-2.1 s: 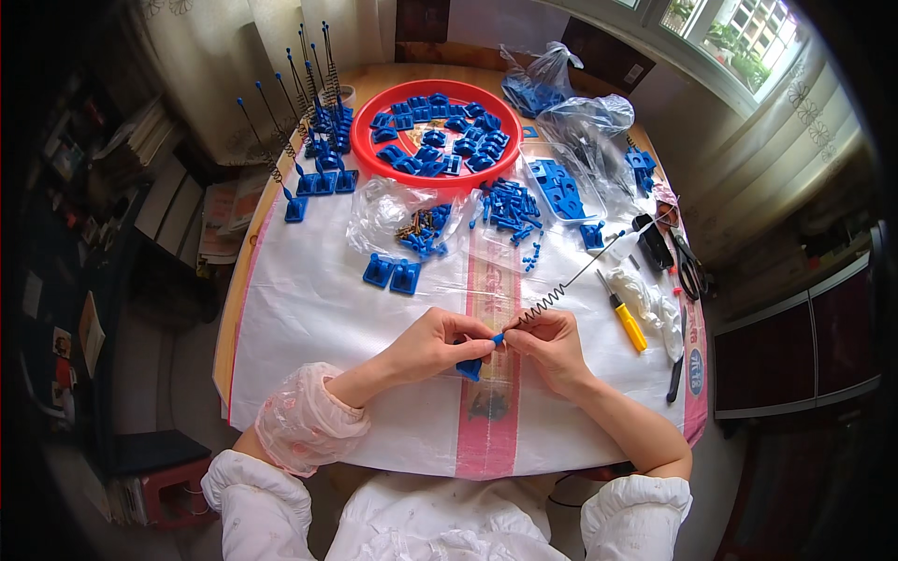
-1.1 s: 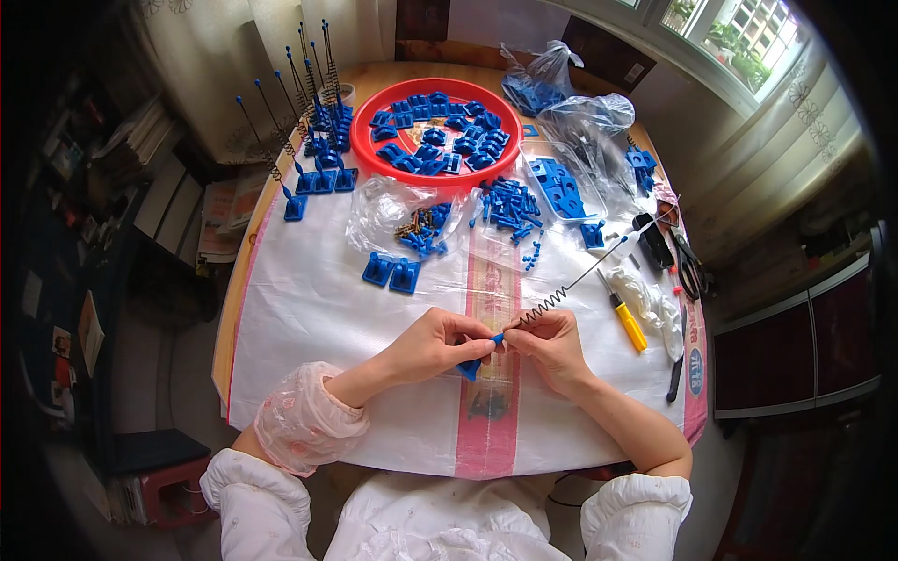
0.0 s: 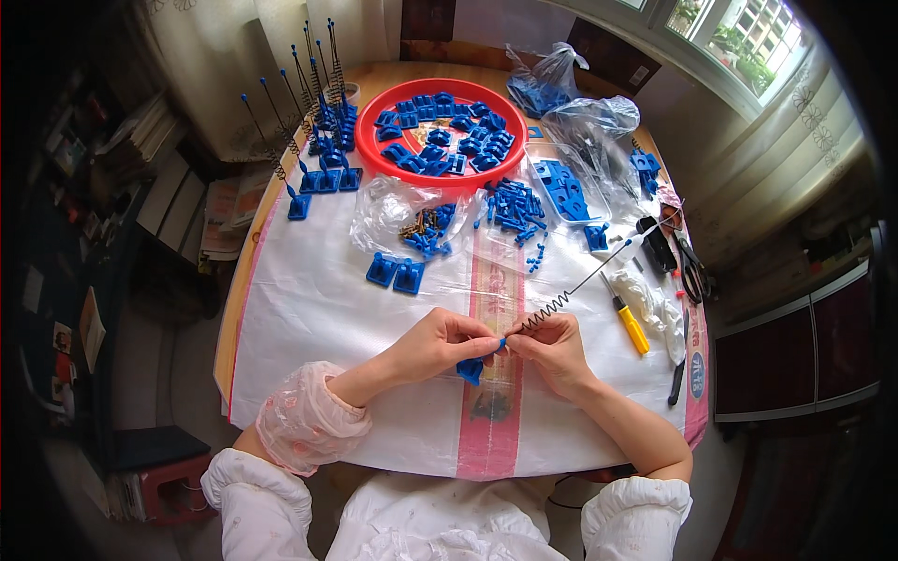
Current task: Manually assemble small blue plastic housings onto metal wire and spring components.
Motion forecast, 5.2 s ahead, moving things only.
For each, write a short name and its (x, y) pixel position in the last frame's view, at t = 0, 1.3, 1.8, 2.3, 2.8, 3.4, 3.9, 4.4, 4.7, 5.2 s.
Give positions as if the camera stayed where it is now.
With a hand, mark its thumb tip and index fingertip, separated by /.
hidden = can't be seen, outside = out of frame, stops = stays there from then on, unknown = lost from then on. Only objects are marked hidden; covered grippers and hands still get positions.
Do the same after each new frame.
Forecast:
blue base with spring wire and blue tip: (501, 342) (506, 342) (338, 226) (304, 205) (313, 202) (312, 203) (316, 192) stops
left hand: (494, 348)/(501, 350) (502, 355)/(512, 344) (331, 240)/(339, 216) (301, 212)/(305, 206) (312, 207)/(312, 196) (310, 237)/(306, 227) (318, 224)/(312, 218) (323, 221)/(311, 219) (328, 218)/(313, 215) (322, 210)/(305, 208)
right hand: (511, 340)/(507, 333) (527, 332)/(521, 321) (530, 326)/(519, 323) (526, 326)/(516, 325) stops

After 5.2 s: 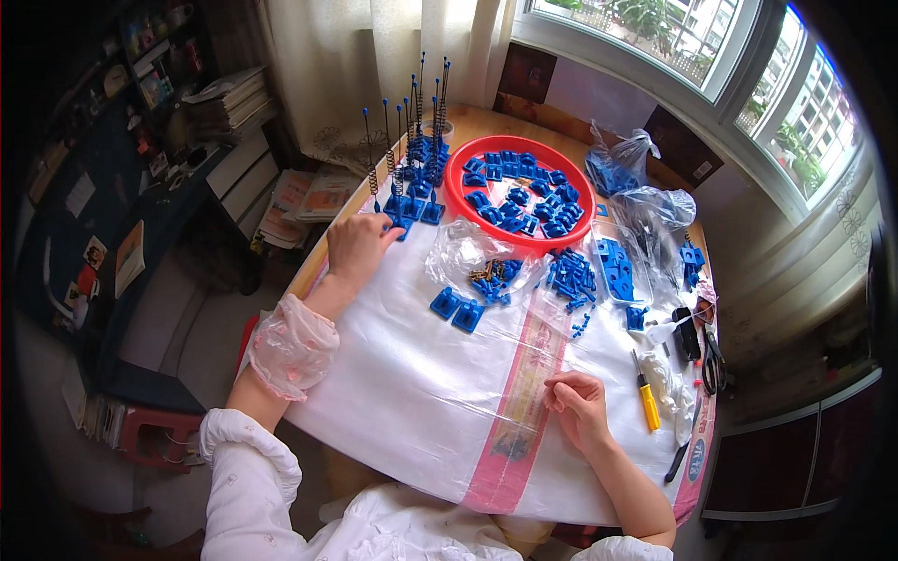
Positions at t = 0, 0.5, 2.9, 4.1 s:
left hand: (400, 232)/(384, 226) (403, 214)/(392, 209) stops

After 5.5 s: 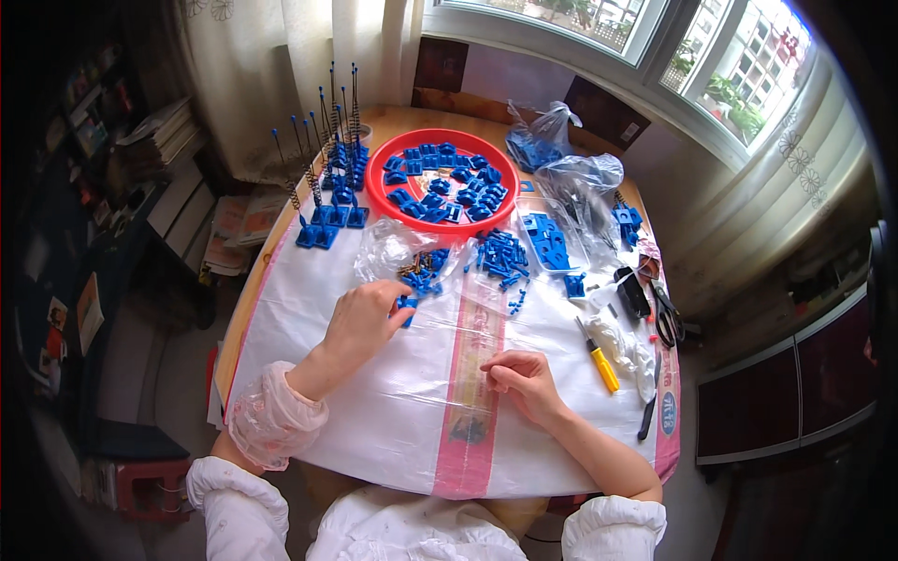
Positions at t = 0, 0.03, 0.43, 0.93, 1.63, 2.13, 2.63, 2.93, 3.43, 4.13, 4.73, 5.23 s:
square blue plastic housing: (404, 311) (407, 312) (416, 324) (459, 340) stops
black coiled spring wire: hidden hidden hidden hidden hidden hidden hidden hidden hidden (589, 213) (615, 209) (693, 244)
left hand: (413, 312)/(408, 295) (412, 311)/(407, 293) (420, 322)/(416, 314) (466, 343)/(464, 322) (655, 510)/(682, 475) (677, 548)/(665, 512) (668, 449)/(668, 390) (714, 469)/(700, 483) (436, 388)/(455, 392) (481, 366)/(492, 366) (472, 359)/(486, 360) (475, 362)/(490, 361)
right hand: (497, 371)/(486, 367) (497, 371)/(485, 367) (494, 373)/(484, 370) (486, 384)/(479, 380) (411, 457)/(407, 448) (362, 421)/(361, 407) (372, 407)/(369, 394) (385, 416)/(385, 404) (642, 353)/(641, 348) (610, 235)/(615, 234) (630, 232)/(633, 233) (695, 297)/(693, 300)

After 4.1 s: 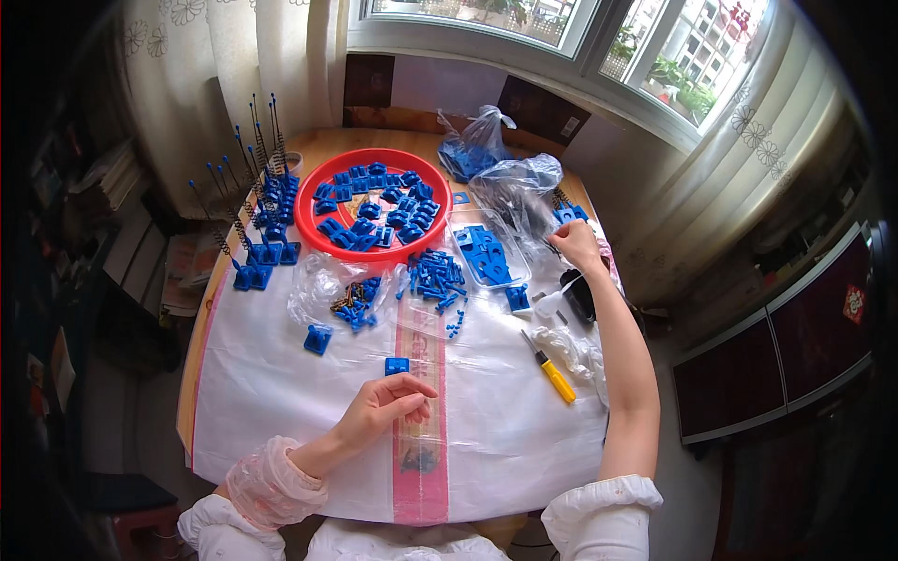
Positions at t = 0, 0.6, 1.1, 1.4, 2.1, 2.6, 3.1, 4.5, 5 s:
black coiled spring wire: (530, 217) (557, 209) (642, 238) (445, 343) (398, 368) (384, 359) stops
left hand: (421, 398)/(434, 395) (411, 391)/(427, 389) (414, 395)/(430, 391) (434, 424)/(444, 390) (398, 372)/(408, 362) (385, 361)/(393, 359) (362, 347)/(386, 348) (374, 352)/(384, 350) (403, 371)/(400, 358)
right hand: (554, 237)/(560, 235) (575, 232)/(579, 232) (650, 293)/(648, 296) (518, 370)/(520, 368) (468, 390)/(472, 381) (467, 391)/(471, 385) stops

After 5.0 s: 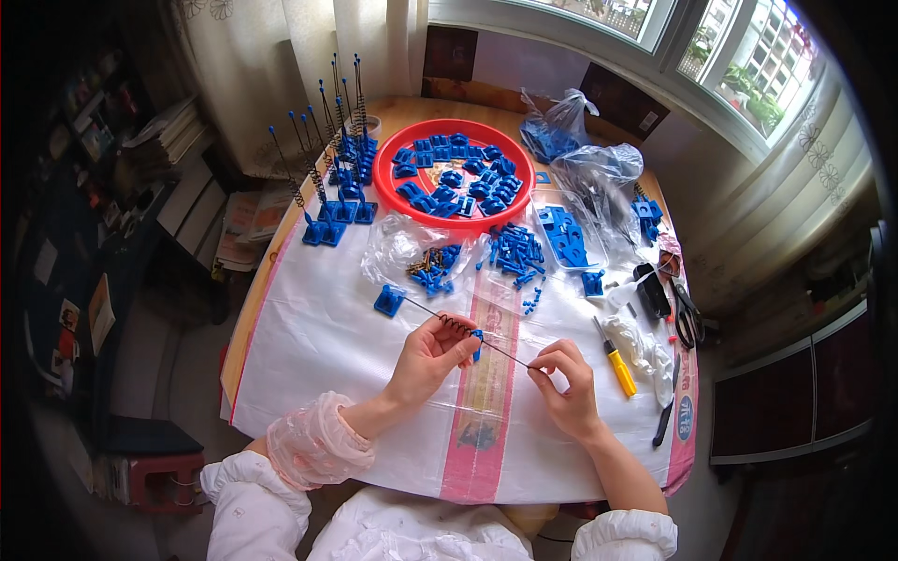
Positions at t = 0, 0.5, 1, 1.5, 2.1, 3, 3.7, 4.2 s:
black coiled spring wire: (460, 327) (458, 339) (456, 338) (450, 331) (437, 322) (432, 317) (421, 317) (422, 319)
white glue bottle with long nozzle: (622, 293) (622, 293) (622, 293) (622, 293) (622, 293) (646, 289) (636, 330) (627, 337)
left hand: (476, 341)/(474, 328) (484, 355)/(480, 341) (480, 350)/(476, 342) (472, 339)/(466, 335) (458, 326)/(454, 327) (455, 320)/(450, 321) (444, 319)/(438, 317) (445, 320)/(438, 320)
right hand: (534, 371)/(537, 368) (531, 372)/(535, 368) (533, 369)/(536, 364) (537, 364)/(541, 356) (669, 310)/(677, 299) (636, 295)/(645, 291) (649, 326)/(639, 329) (638, 331)/(630, 337)

